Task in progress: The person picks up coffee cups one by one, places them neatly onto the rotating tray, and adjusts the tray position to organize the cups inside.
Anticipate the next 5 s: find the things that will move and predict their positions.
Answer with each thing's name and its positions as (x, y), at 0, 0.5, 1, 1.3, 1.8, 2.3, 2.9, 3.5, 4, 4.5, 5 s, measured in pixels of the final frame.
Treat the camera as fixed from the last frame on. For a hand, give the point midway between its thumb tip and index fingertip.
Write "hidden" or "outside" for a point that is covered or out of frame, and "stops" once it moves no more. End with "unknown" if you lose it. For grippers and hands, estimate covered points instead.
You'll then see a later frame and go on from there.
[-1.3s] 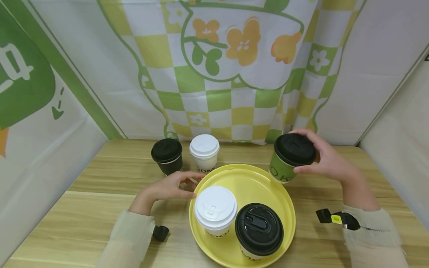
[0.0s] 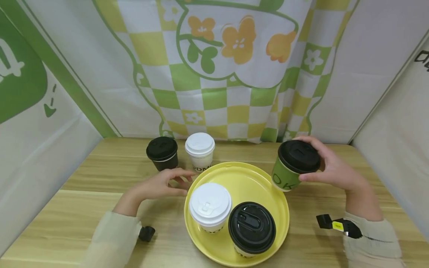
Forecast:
white cup with white lid: (210, 208) (211, 208) (211, 208) (210, 205) (208, 202) (208, 199) (208, 195) stops
cream cup with black lid: (251, 230) (252, 229) (251, 230) (247, 231) (242, 229) (237, 230) (232, 229) stops
left hand: (187, 182) (180, 200) (182, 200) (183, 197) (186, 193) (187, 188) (190, 185) (190, 183) (177, 198) (179, 206) (180, 204)

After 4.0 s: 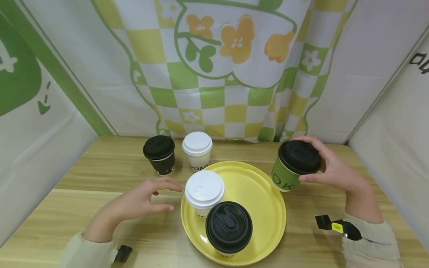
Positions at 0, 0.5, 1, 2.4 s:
green cup with black lid: (295, 165) (296, 164) (296, 165) (292, 173)
white cup with white lid: (205, 194) (205, 194) (205, 193) (208, 185)
cream cup with black lid: (229, 229) (228, 229) (227, 228) (215, 223)
left hand: (174, 198) (175, 206) (177, 204) (183, 192)
right hand: (288, 159) (290, 158) (290, 159) (286, 167)

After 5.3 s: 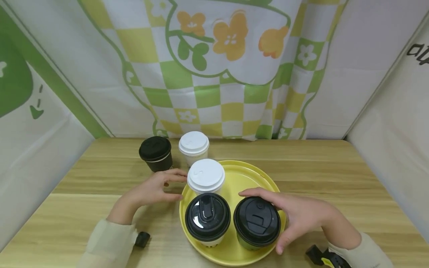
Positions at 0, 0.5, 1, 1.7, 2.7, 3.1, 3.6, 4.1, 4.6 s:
left hand: (182, 187) (183, 188) (183, 188) (183, 188) (176, 176) (165, 162) (152, 141) (149, 142) (152, 147)
right hand: (253, 217) (271, 193) (278, 177) (272, 183) (267, 192) stops

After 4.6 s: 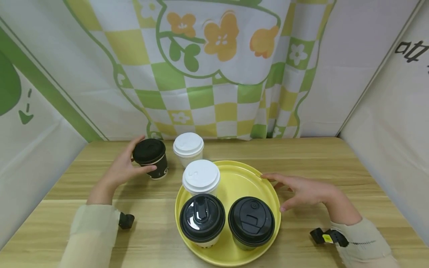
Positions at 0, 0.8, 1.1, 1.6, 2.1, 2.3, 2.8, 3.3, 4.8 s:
green cup with black lid: (251, 223) (251, 223) (249, 223) (247, 225) (241, 228) (239, 228) (240, 228) (240, 228) (224, 229)
black cup with black lid: (151, 159) (151, 160) (145, 161) (139, 167) (140, 169) (140, 169) (141, 170) (141, 170) (147, 177)
white cup with white lid: (202, 182) (202, 182) (203, 181) (205, 179) (207, 177) (208, 176) (208, 176) (209, 176) (217, 172)
cream cup with black lid: (202, 220) (202, 220) (202, 219) (200, 216) (197, 211) (196, 211) (196, 211) (196, 211) (193, 200)
left hand: (146, 149) (148, 151) (143, 154) (136, 159) (137, 161) (137, 161) (138, 162) (139, 163) (144, 170)
right hand: (262, 191) (262, 191) (262, 193) (264, 196) (266, 202) (268, 198) (257, 172) (253, 175) (262, 187)

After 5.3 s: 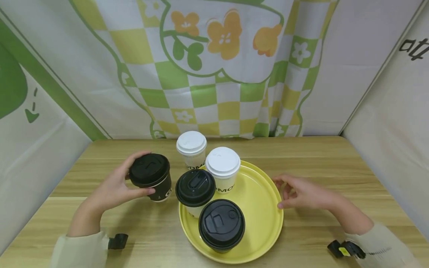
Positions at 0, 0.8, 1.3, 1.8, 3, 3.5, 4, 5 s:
green cup with black lid: (221, 226) (218, 224) (218, 224) (218, 224) (207, 217) (204, 214) (201, 212) (199, 208)
white cup with white lid: (223, 170) (225, 169) (225, 169) (226, 169) (234, 169) (237, 170) (240, 171) (243, 172)
cream cup with black lid: (196, 194) (196, 190) (196, 190) (197, 190) (201, 181) (203, 178) (205, 176) (207, 173)
right hand: (267, 191) (267, 184) (252, 170) (253, 173) (260, 181) (263, 186) (264, 189) (266, 187)

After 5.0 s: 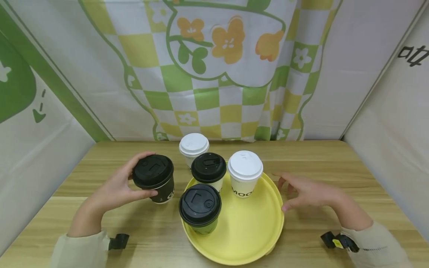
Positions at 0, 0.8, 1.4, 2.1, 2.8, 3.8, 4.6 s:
green cup with black lid: (201, 208) (201, 209) (200, 206) (198, 200) (198, 195) (201, 189) (201, 185)
black cup with black lid: (155, 178) (155, 178) (151, 179) (150, 181) (153, 188) (163, 203) (197, 220)
white cup with white lid: (245, 173) (245, 174) (248, 176) (252, 178) (255, 180) (257, 184) (258, 185)
cream cup with black lid: (210, 174) (210, 174) (213, 172) (217, 170) (221, 168) (228, 167) (229, 167)
left hand: (153, 171) (152, 171) (148, 171) (148, 176) (150, 182) (160, 198) (193, 215)
right hand: (268, 188) (258, 178) (262, 182) (265, 188) (268, 191) (270, 198) (271, 200)

